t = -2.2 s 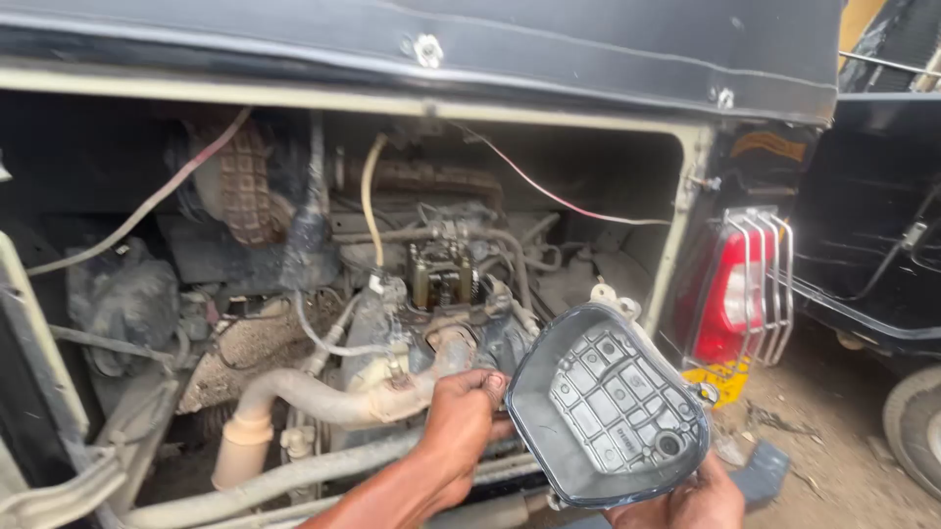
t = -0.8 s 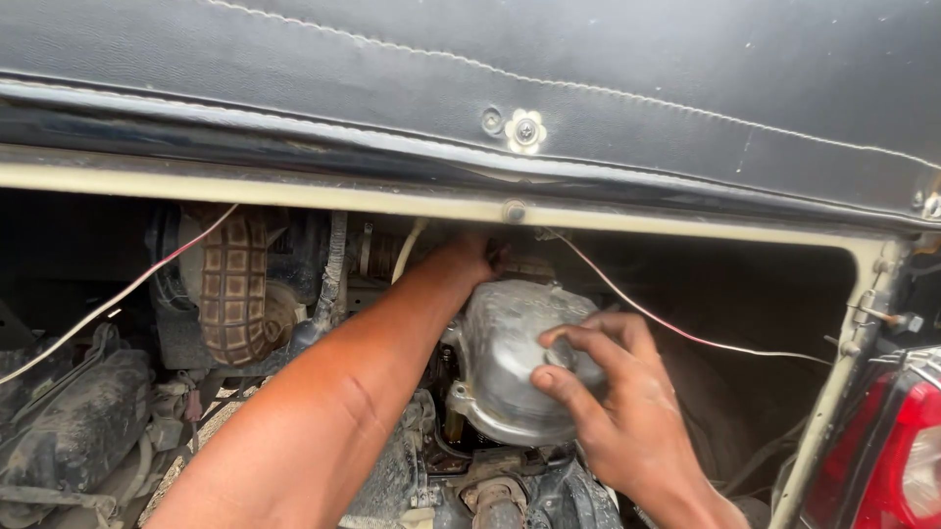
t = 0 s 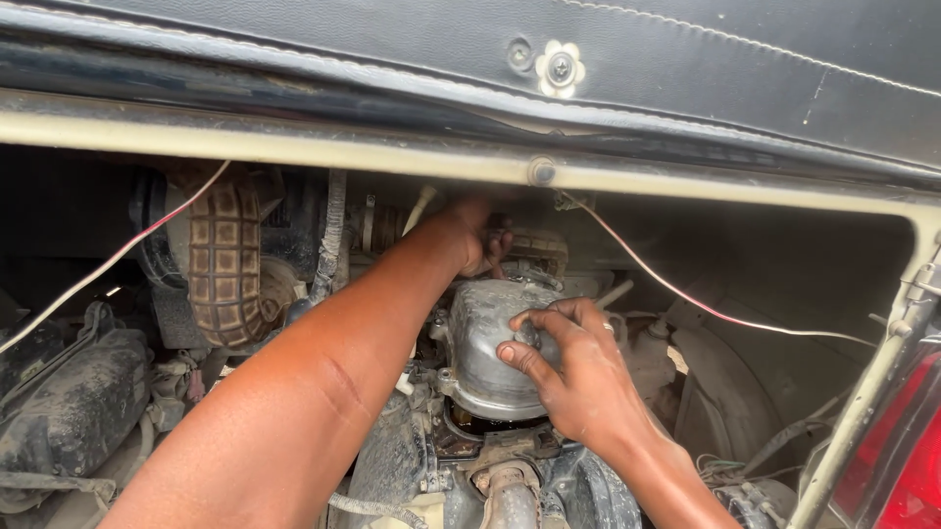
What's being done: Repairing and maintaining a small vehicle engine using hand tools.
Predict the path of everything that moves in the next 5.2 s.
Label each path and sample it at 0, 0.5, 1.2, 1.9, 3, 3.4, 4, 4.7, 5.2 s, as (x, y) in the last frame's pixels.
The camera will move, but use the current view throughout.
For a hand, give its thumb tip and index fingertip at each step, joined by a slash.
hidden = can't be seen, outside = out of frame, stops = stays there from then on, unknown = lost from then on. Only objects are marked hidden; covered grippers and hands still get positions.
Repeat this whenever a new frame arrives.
silver metal valve cover: (503, 350) (491, 364) (495, 366) (496, 365) (510, 372) stops
dusty rubber hose with metal fitting: (500, 235) (506, 247) (507, 244) (504, 248) (514, 289) (511, 292) (522, 307) (506, 295) (506, 295)
left hand: (504, 197)/(503, 223) (506, 204)/(510, 231) (500, 206)/(510, 233) (499, 207)/(508, 235) (524, 291)/(497, 317) (500, 312)/(490, 301) (502, 319)/(492, 314) (519, 318)/(507, 304) outside
right hand: (503, 351)/(518, 321) (485, 367)/(510, 334) (486, 360)/(515, 328) (487, 360)/(513, 330) (545, 282)/(535, 273) (516, 307)/(532, 266) (543, 267)/(562, 233) outside unknown

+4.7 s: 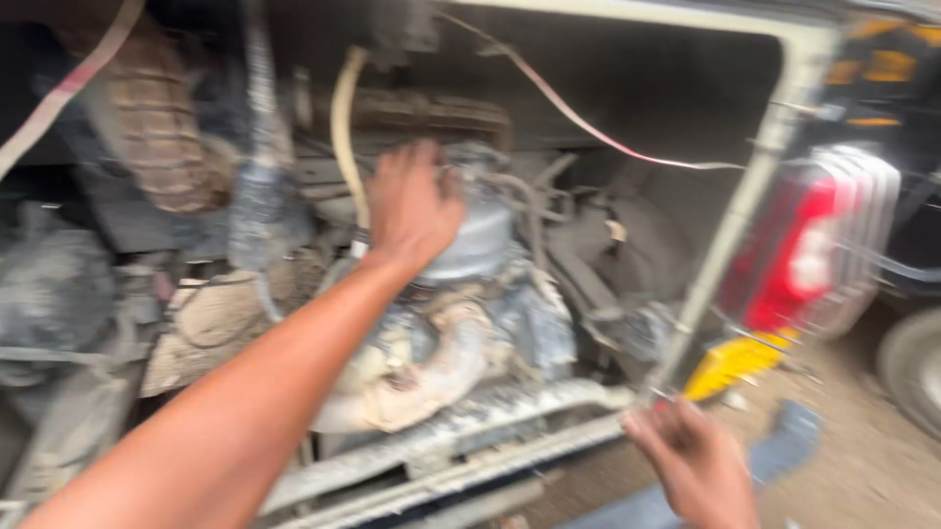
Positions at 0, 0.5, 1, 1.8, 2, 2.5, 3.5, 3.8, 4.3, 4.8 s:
small silver bolt: hidden hidden hidden outside outside outside (369, 206) (356, 189) (385, 195) (322, 198)
small silver bolt: hidden hidden hidden hidden hidden outside (606, 390) (561, 234) (495, 188) hidden
left hand: (455, 179)/(443, 166) (597, 463)/(595, 439) outside outside outside outside (373, 236)/(374, 206) (357, 206)/(360, 187) (363, 224)/(378, 188) (337, 216)/(337, 191)

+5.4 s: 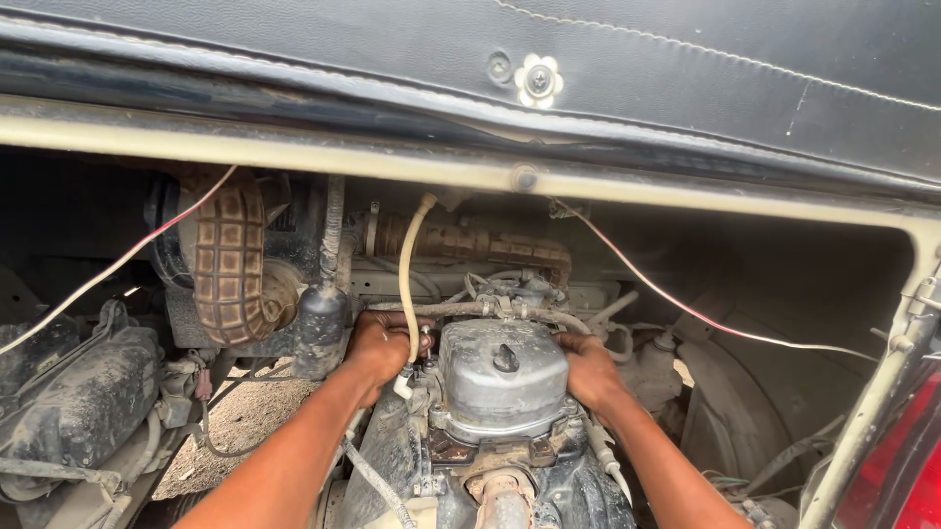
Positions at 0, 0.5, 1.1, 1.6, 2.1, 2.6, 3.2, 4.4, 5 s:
small silver bolt: (425, 332) (426, 356) (428, 363) hidden hidden hidden hidden hidden hidden
left hand: (427, 338)/(435, 328) (419, 359)/(431, 345) (399, 321)/(425, 322) (418, 366)/(423, 337) (413, 371)/(423, 337) (413, 365)/(424, 339) (413, 365)/(421, 339) (419, 361)/(430, 342) (424, 364)/(425, 336)
right hand: (544, 359)/(554, 339) (544, 366)/(550, 342) (567, 361)/(544, 331) (545, 358)/(539, 331) (547, 362)/(538, 336) (545, 360)/(539, 335) (546, 362)/(538, 334) (567, 367)/(536, 333) (554, 368)/(540, 332)

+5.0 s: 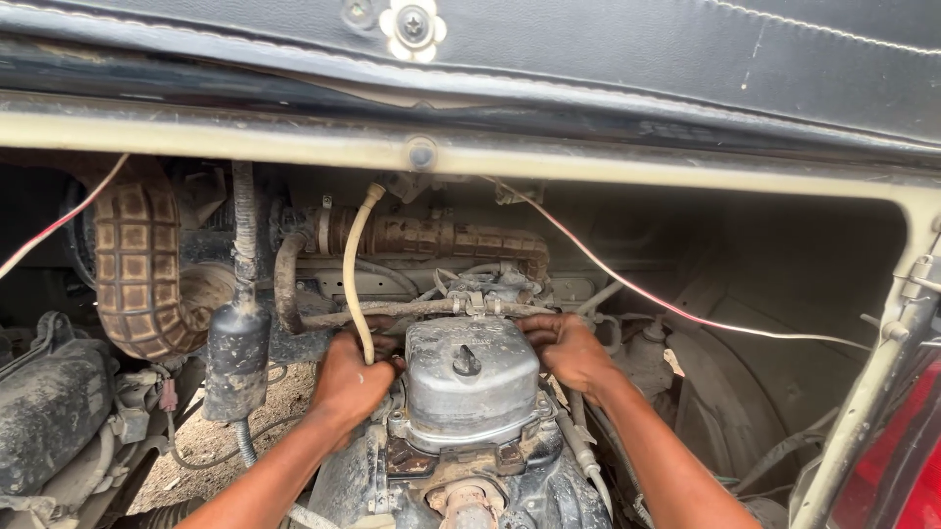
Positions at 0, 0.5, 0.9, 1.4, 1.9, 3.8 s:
left hand: (388, 365)/(391, 335) (381, 369)/(391, 329) (388, 360)/(386, 342) (379, 356)/(390, 336) (353, 425)/(326, 372) unknown
right hand: (531, 363)/(517, 326) (534, 363)/(519, 328) (523, 358)/(523, 326) (511, 354)/(514, 324) (600, 512)/(595, 482) unknown

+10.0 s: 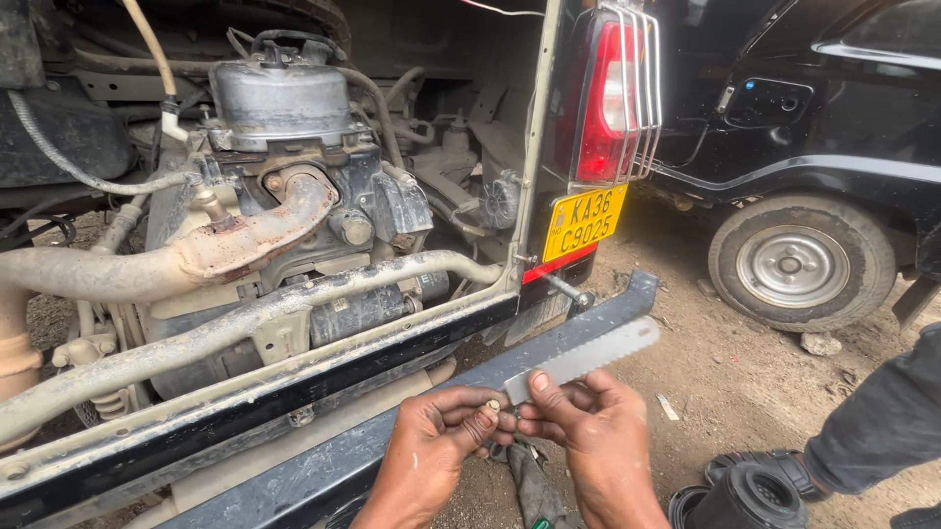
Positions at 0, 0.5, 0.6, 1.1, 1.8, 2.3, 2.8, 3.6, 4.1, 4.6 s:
small silver bolt: (493, 407) (493, 415) (495, 417) (485, 414) (483, 414) (481, 416) (483, 420) (476, 419) stops
wide hacksaw blade piece: (582, 360) (600, 392) (604, 388) (569, 370) (552, 367) stops
left hand: (497, 414)/(504, 404) (501, 428)/(502, 413) (500, 430)/(501, 412) (492, 421)/(497, 409) (487, 421)/(494, 414) (488, 423)/(494, 411) (492, 424)/(499, 419) (487, 425)/(490, 415) (485, 432)/(486, 418) (482, 437)/(485, 425)
right hand: (536, 376)/(535, 378) (543, 393)/(561, 377) (543, 394)/(567, 376) (519, 400)/(520, 390) (506, 400)/(505, 392) (510, 406)/(507, 392) (503, 413)/(495, 406) stops

